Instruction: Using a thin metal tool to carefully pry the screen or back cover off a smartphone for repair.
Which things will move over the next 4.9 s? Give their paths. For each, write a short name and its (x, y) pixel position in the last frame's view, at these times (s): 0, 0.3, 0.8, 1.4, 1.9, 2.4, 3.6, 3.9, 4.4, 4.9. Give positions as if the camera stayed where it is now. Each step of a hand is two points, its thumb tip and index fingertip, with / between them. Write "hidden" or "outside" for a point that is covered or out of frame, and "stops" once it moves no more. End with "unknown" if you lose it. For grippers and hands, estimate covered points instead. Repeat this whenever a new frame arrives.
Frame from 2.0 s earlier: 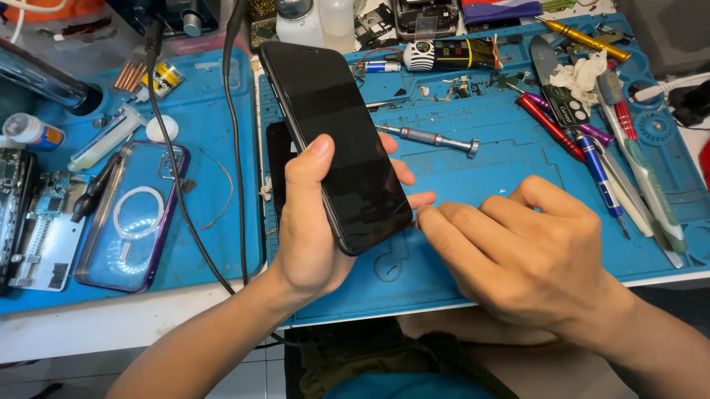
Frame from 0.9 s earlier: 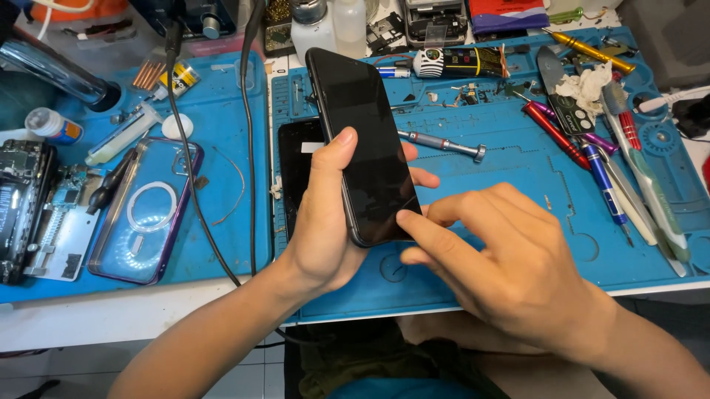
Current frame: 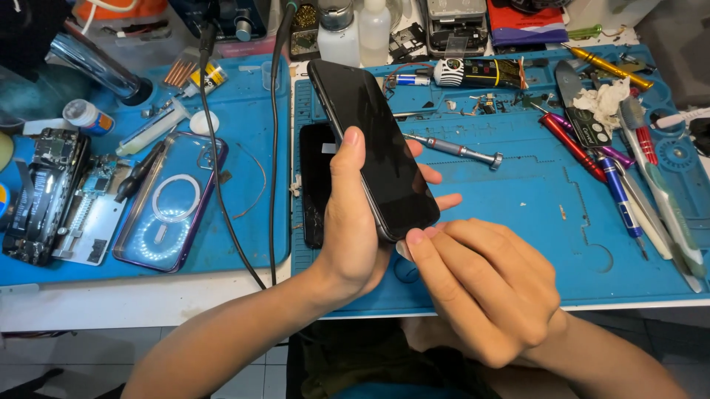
black smartphone: (374, 150) (373, 153) (362, 155) (348, 157) (341, 154) (348, 158) (366, 153) (402, 151) (396, 151) (402, 151)
thin metal pry tool with black handle: (406, 250) (412, 245) (423, 251) hidden hidden hidden hidden hidden hidden hidden
left hand: (351, 133)/(420, 155) (351, 134)/(418, 156) (349, 151)/(409, 148) (370, 160)/(365, 133) (448, 203)/(368, 108) (457, 212)/(372, 123) (453, 232)/(380, 111) (465, 231)/(406, 117) (411, 159)/(402, 142) (440, 171)/(410, 161)
right hand: (410, 338)/(415, 237) (411, 331)/(418, 232) (450, 260)/(431, 237) (432, 238)/(436, 223) (466, 241)/(455, 220) (470, 240)/(462, 231) (475, 247)/(450, 241) (447, 255)/(463, 264) (441, 268)/(438, 267) (444, 266)/(445, 278)

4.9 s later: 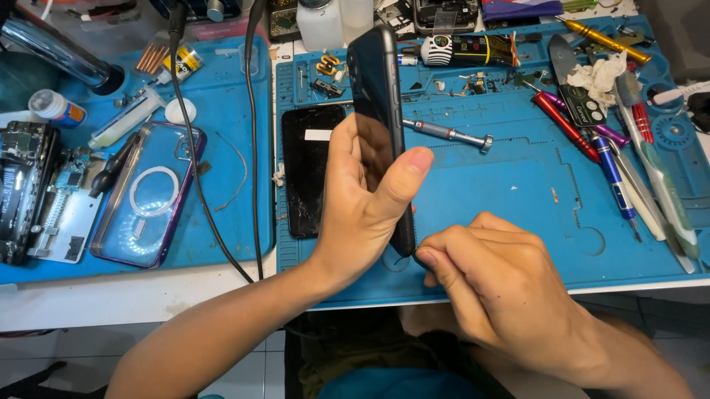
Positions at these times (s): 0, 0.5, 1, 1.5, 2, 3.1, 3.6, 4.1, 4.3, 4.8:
black smartphone: (382, 135) (383, 143) (411, 160) (396, 158) (395, 157) (422, 179) (414, 172) (411, 163) (423, 175) (429, 181)
thin metal pry tool with black handle: hidden hidden (473, 265) (457, 285) (451, 287) (491, 246) (511, 233) (510, 213) (486, 225) (497, 233)
left hand: (421, 156)/(391, 146) (439, 170)/(390, 151) (429, 187)/(418, 143) (411, 168)/(400, 134) (422, 173)/(398, 146) (459, 245)/(419, 155) (488, 241)/(391, 132) (469, 220)/(388, 141) (482, 231)/(416, 159) (476, 230)/(430, 166)
right hand: (428, 256)/(430, 268) (430, 246)/(435, 258) (430, 256)/(432, 271) (435, 256)/(439, 278) (430, 259)/(432, 274) (476, 192)/(466, 194) (486, 183)/(483, 186) (479, 160)/(479, 176) (478, 158)/(471, 167) (482, 158)/(482, 173)

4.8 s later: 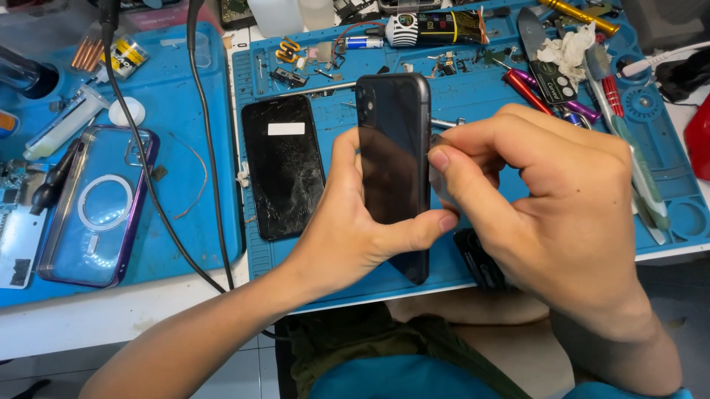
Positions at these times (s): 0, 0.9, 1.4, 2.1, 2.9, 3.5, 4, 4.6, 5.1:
black smartphone: (395, 172) (371, 149) (405, 175) (400, 218) (433, 140) (451, 138) (398, 129) (386, 181) (303, 104)
thin metal pry tool with black handle: (466, 224) (494, 153) (496, 157) stops
left hand: (446, 220)/(397, 155) (381, 110)/(398, 136) (425, 108)/(438, 140) (445, 153)/(452, 135) (466, 218)/(410, 54) (480, 213)/(453, 68) (438, 188)/(376, 66) (339, 105)/(423, 175) (255, 99)/(352, 90)
right hand: (446, 145)/(447, 161) (447, 165)/(455, 129) (406, 223)/(417, 191) (376, 240)/(420, 207) (409, 83)/(428, 79) (441, 85)/(460, 82) (444, 219)/(390, 49) (427, 185)/(362, 126) (486, 169)/(498, 124)

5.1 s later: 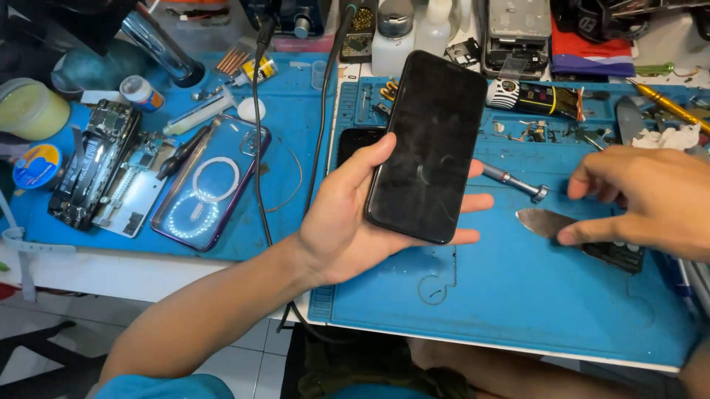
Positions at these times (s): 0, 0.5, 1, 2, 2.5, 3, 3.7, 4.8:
black smartphone: (426, 147) (408, 151) (402, 154) (385, 133) (386, 142) (384, 142) (394, 143) (380, 152)
thin metal pry tool with black handle: (579, 237) (584, 235) (615, 237) (477, 178) (493, 194) (490, 206) (453, 204) (433, 168)
left hand: (393, 136)/(469, 144) (346, 110)/(448, 119) (348, 107)/(448, 123) (328, 101)/(425, 108) (330, 104)/(424, 117) (325, 112)/(425, 118) (351, 146)/(411, 133) (336, 165)/(419, 148)
right hand: (561, 241)/(582, 201) (564, 248)/(562, 213) (589, 247)/(570, 214) (453, 196)/(448, 208) (448, 199)/(444, 227) (447, 197)/(447, 227) (442, 190)/(441, 198) (445, 196)/(450, 210)

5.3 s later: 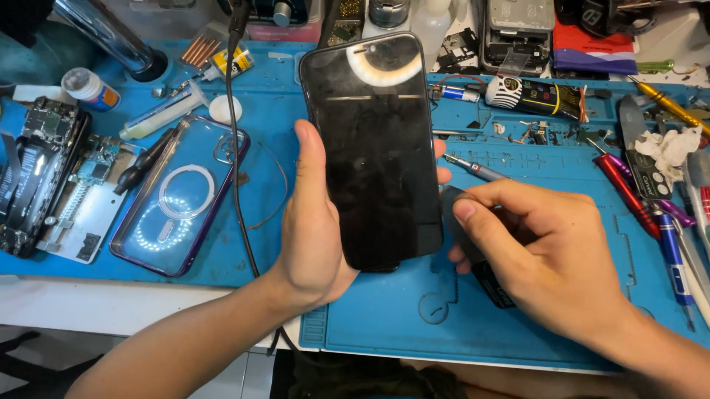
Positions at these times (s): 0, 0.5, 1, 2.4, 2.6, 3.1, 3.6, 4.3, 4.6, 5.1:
black smartphone: (375, 153) (383, 156) (374, 162) (378, 171) (380, 173) (381, 175) (388, 181) (381, 177) (378, 173) (387, 180)
thin metal pry tool with black handle: (475, 253) (479, 256) (474, 231) (472, 249) (476, 253) (478, 260) (487, 281) (488, 287) (477, 279) (490, 289)
left hand: (301, 128)/(424, 129) (318, 131)/(429, 129) (311, 161)/(347, 122) (319, 150)/(349, 121) (324, 144)/(338, 131) (324, 138)/(360, 119) (336, 128)/(432, 155) (322, 125)/(426, 156) (319, 121)/(423, 142) (328, 124)/(438, 170)
right hand: (461, 207)/(453, 229) (464, 211)/(459, 237) (453, 208)/(445, 227) (453, 210)/(460, 252) (449, 209)/(456, 250) (441, 211)/(451, 257) (447, 219)/(464, 272) (435, 217)/(441, 259) (434, 216)/(469, 260) (433, 219)/(443, 263)

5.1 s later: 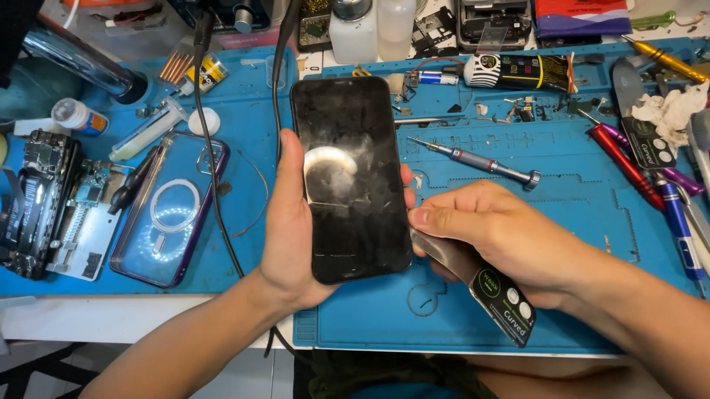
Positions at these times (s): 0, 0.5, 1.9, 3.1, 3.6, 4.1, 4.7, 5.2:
black smartphone: (352, 180) (352, 180) (348, 171) (342, 168) (333, 162) (327, 165) (344, 174) (344, 177)
thin metal pry tool with black handle: (475, 279) (475, 275) (462, 269) (449, 284) (460, 293) (451, 281) (470, 301) (491, 308)
left hand: (287, 130)/(403, 164) (291, 128)/(399, 161) (291, 118)/(394, 129) (280, 113)/(397, 152) (259, 120)/(390, 147) (252, 145)/(387, 153) (275, 130)/(404, 167) (277, 126)/(396, 165)
right hand: (412, 213)/(426, 256) (412, 212)/(428, 252) (421, 229)/(419, 253) (409, 229)/(415, 268) (410, 231)/(417, 277) (409, 227)/(414, 267) (407, 231)/(440, 276) (412, 231)/(443, 272)

